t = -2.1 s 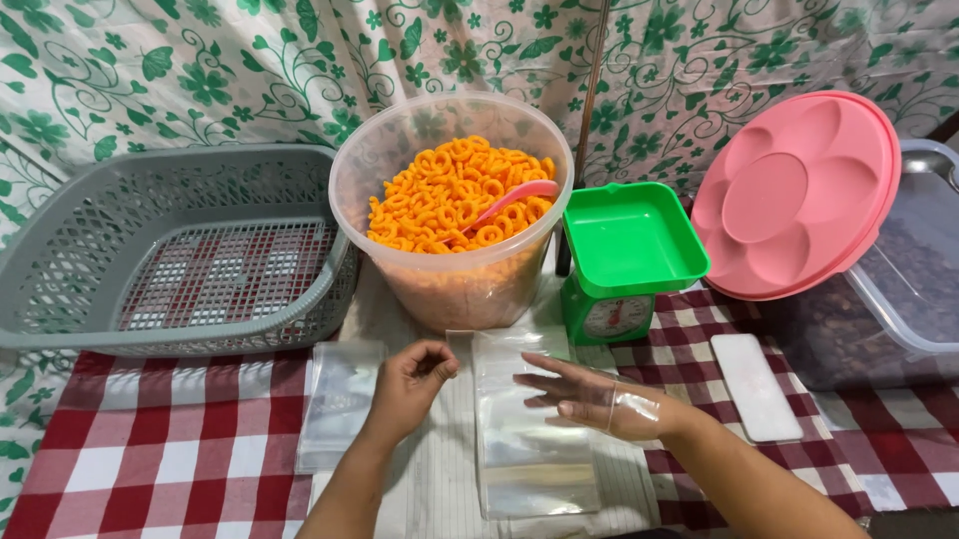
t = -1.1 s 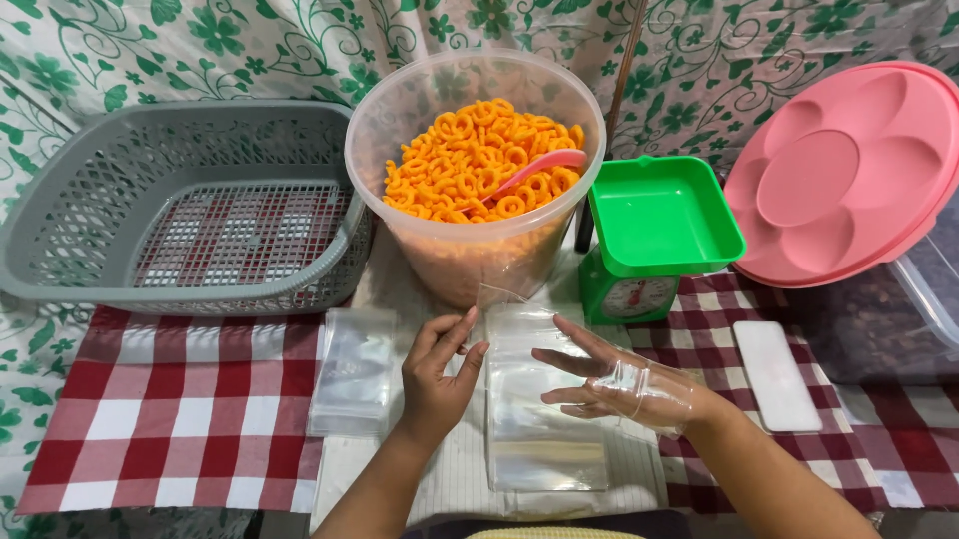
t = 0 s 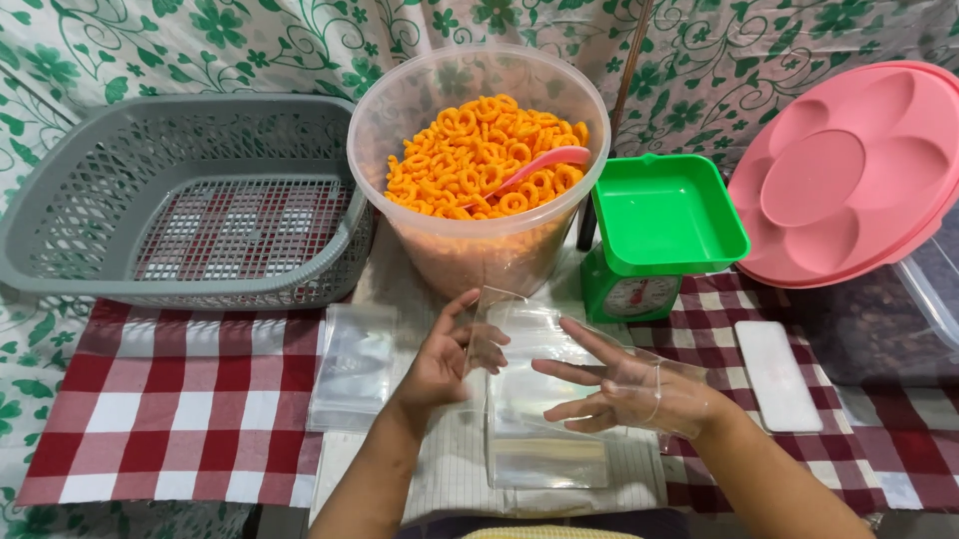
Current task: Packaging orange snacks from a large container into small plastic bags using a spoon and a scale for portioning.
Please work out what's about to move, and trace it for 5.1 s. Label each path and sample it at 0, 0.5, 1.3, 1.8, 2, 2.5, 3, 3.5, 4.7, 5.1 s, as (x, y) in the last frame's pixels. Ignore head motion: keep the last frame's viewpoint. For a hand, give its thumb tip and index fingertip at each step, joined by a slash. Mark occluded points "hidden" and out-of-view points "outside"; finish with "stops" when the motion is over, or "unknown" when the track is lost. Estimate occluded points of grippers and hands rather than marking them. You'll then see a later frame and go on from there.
clear plastic bag: (581, 371) (565, 387) (561, 383) (562, 386) (562, 386) (567, 397) (579, 383) stops
left hand: (460, 402)/(474, 295) (492, 483)/(463, 287) (506, 428)/(492, 293) (514, 446)/(485, 327) (514, 451)/(484, 329) (487, 475)/(476, 351) (480, 351)/(480, 344) (485, 343)/(482, 342) (466, 339)/(468, 335) (468, 333)/(479, 333)
right hand: (601, 392)/(561, 320) (618, 385)/(557, 331) (613, 393)/(567, 352) (620, 393)/(568, 355) (620, 395)/(568, 355) (626, 402)/(570, 362) (589, 420)/(543, 374) (580, 415)/(538, 370) (583, 416)/(549, 350) (579, 415)/(547, 348)

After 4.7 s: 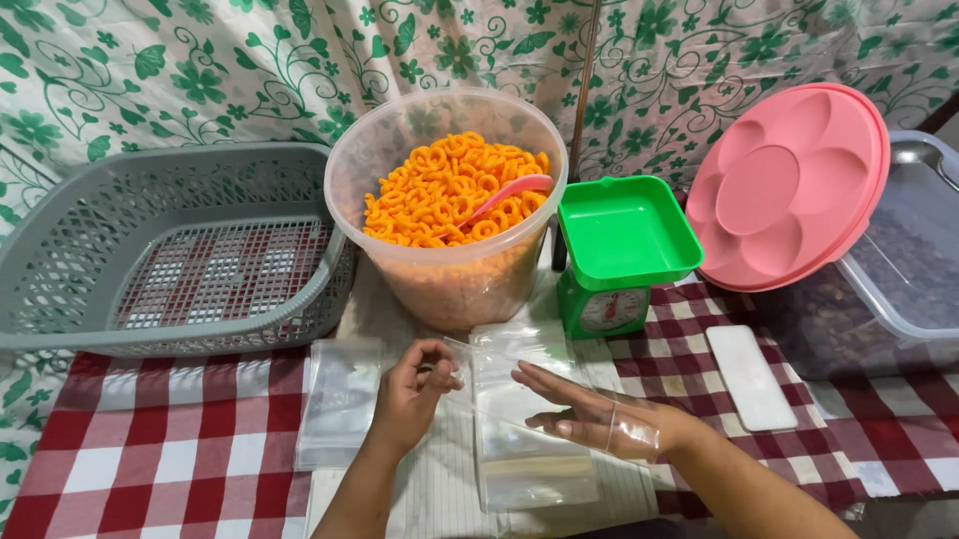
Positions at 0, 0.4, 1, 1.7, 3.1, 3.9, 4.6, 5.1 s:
clear plastic bag: (551, 391) (551, 392) (550, 393) (546, 389) (565, 396) (567, 391) (578, 390) (577, 393)
left hand: (447, 363)/(450, 360) (448, 357)/(460, 357) (447, 354)/(461, 347) (423, 349)/(440, 344) (437, 369)/(447, 359) (456, 371)/(458, 376) (464, 379)/(480, 362) (465, 375)/(463, 375)
right hand: (562, 427)/(526, 367) (558, 426)/(524, 365) (556, 430)/(523, 361) (560, 430)/(528, 359) (568, 419)/(533, 345) (588, 418)/(544, 351) (601, 418)/(557, 356) (608, 422)/(559, 358)

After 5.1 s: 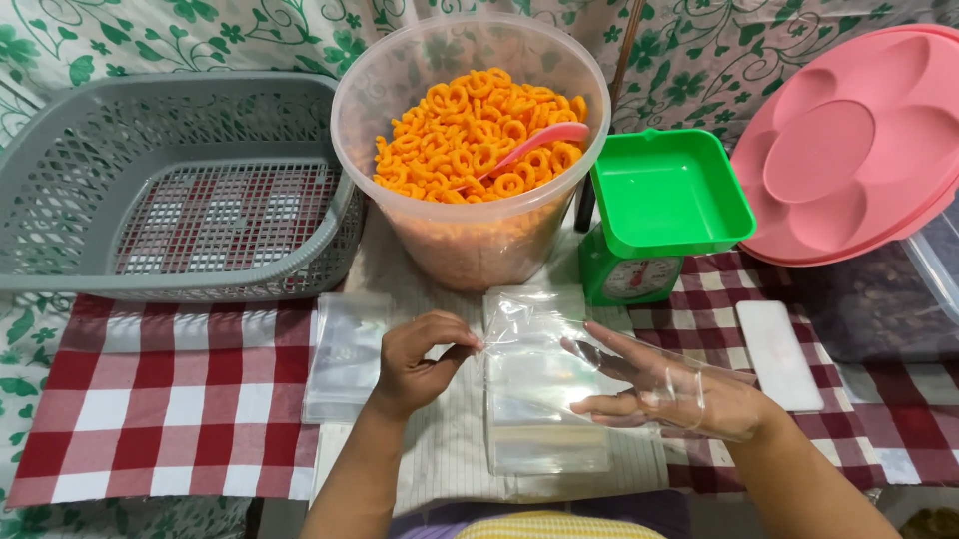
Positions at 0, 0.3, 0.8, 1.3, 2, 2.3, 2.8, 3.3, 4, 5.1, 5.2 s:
clear plastic bag: (602, 370) (602, 367) (605, 383) (610, 401) (603, 409) (597, 391) (598, 370) (602, 374) (599, 371) (536, 321) (521, 316)
left hand: (480, 342)/(479, 342) (475, 339)/(476, 322) (488, 360)/(491, 355) (481, 397)/(486, 405) (482, 407)/(484, 414) (445, 370)/(477, 373) (497, 330)/(496, 326) (484, 334)/(495, 317) (490, 313)/(498, 317) (537, 375)/(540, 295) (534, 388)/(506, 287)
right hand: (637, 405)/(584, 329) (634, 398)/(590, 325) (644, 406)/(584, 334) (661, 425)/(580, 353) (646, 428)/(578, 363) (638, 394)/(576, 345) (597, 393)/(572, 314) (617, 410)/(575, 328) (614, 410)/(570, 333) (613, 368)/(571, 321) (647, 355)/(608, 293)

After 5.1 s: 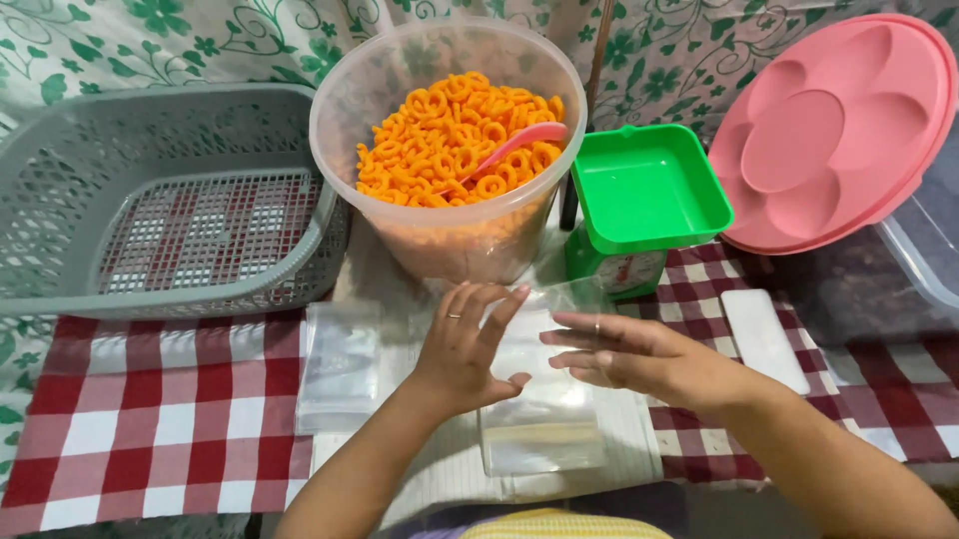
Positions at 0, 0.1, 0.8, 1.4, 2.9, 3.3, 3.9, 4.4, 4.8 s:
clear plastic bag: (521, 320) (506, 316) (415, 253) (407, 256) (351, 246) (367, 251) (372, 250) (367, 253) (357, 265)
pink plastic spoon: (514, 144) (514, 144) (514, 144) hidden (478, 135) (493, 67) (412, 84) (375, 99) (414, 4)
portion of orange snack rings: hidden hidden hidden hidden (463, 132) (460, 78) (402, 124) (363, 307) (355, 302)
left hand: (526, 374)/(524, 294) (523, 387)/(490, 288) (472, 323)/(367, 199) (468, 302)/(353, 202) (416, 289)/(290, 197) (425, 291)/(314, 180) (429, 276)/(314, 166) (428, 279)/(309, 180) (412, 282)/(306, 188)
right hand: (599, 363)/(557, 319) (630, 348)/(590, 289) (518, 95)/(492, 68) (429, 251)/(392, 179) (524, 109)/(524, 95) (553, 27)/(535, 14) (444, 11)/(439, 8) (445, 13)/(407, 12) outside

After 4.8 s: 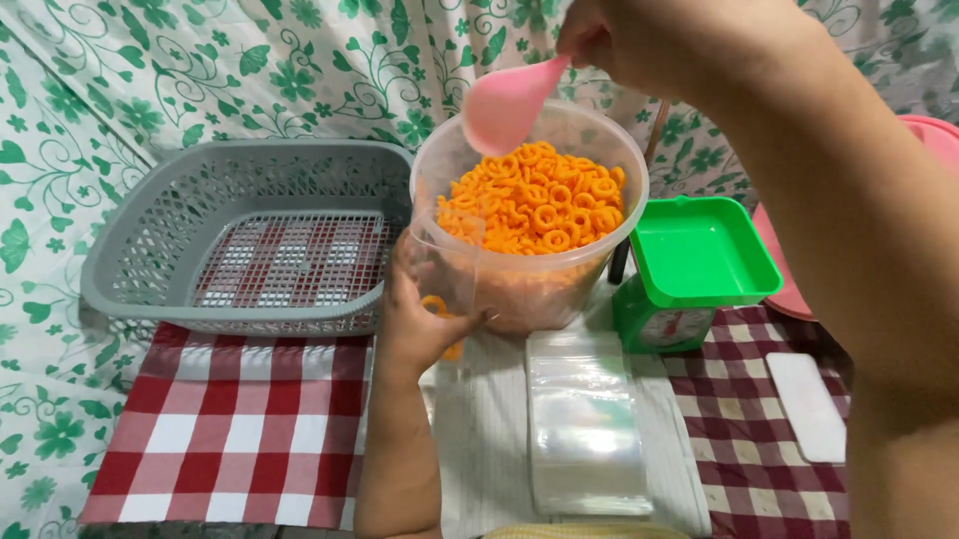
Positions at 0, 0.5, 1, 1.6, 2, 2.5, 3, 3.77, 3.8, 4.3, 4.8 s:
clear plastic bag: (447, 295) (453, 295) (448, 293) (443, 293) (444, 292) (447, 293) (447, 290) (466, 285) stops
pink plastic spoon: (521, 94) (584, 132) (568, 148) (557, 169) (543, 194) (533, 216) (540, 197) (535, 143) (532, 146) (488, 169) (488, 177)
portion of orange snack rings: (442, 326) (446, 331) (441, 329) (438, 330) (439, 330) (443, 329) (441, 326) (451, 359) (450, 359) (445, 340) (446, 334)
left hand: (493, 313)/(410, 228) (496, 321)/(417, 231) (493, 320)/(415, 230) (492, 326)/(410, 231) (495, 327)/(412, 231) (503, 328)/(417, 228) (502, 316)/(403, 217) (508, 324)/(432, 220) (508, 324)/(432, 221) stops
right hand: (584, 56)/(573, 60) (616, 119)/(619, 121) (602, 127)/(584, 127) (578, 153)/(581, 156) (567, 181)/(563, 180) (557, 202)/(552, 198) (573, 179)/(567, 175) (581, 113)/(573, 112) (574, 114)/(567, 112) (548, 102)/(548, 128) (546, 99)/(537, 125)

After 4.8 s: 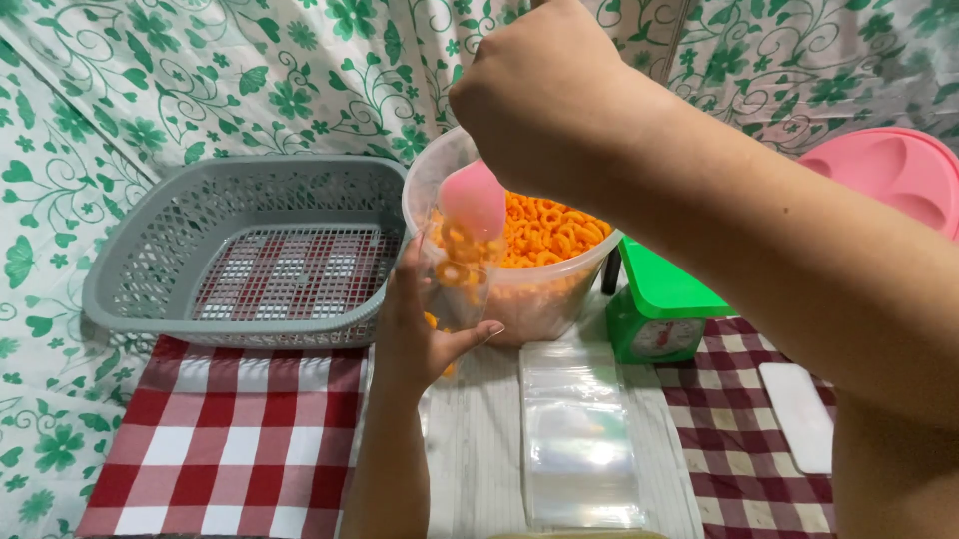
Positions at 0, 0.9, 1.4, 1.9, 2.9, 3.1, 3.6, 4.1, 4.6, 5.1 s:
clear plastic bag: (451, 295) (434, 318) (442, 316) (443, 317) (441, 310) (444, 309) (443, 309) (438, 301) (448, 293) (450, 291)
pink plastic spoon: (477, 192) (526, 127) (572, 165) (560, 154) (551, 198) (544, 200) (515, 223) (502, 206) (542, 145) (511, 171)
left hand: (500, 330)/(425, 242) (477, 345)/(397, 250) (490, 346)/(402, 254) (494, 346)/(406, 252) (492, 341)/(402, 245) (492, 344)/(404, 245) (490, 343)/(402, 245) (486, 327)/(396, 235) (492, 321)/(410, 230) (496, 322)/(414, 231)
right hand: (531, 117)/(523, 141) (579, 108)/(570, 106) (600, 147)/(602, 154) (591, 154)/(589, 157) (576, 177)/(577, 177) (570, 186)/(572, 181) (540, 212)/(537, 217) (539, 196)/(525, 198) (592, 130)/(575, 128) (563, 139)/(547, 144)

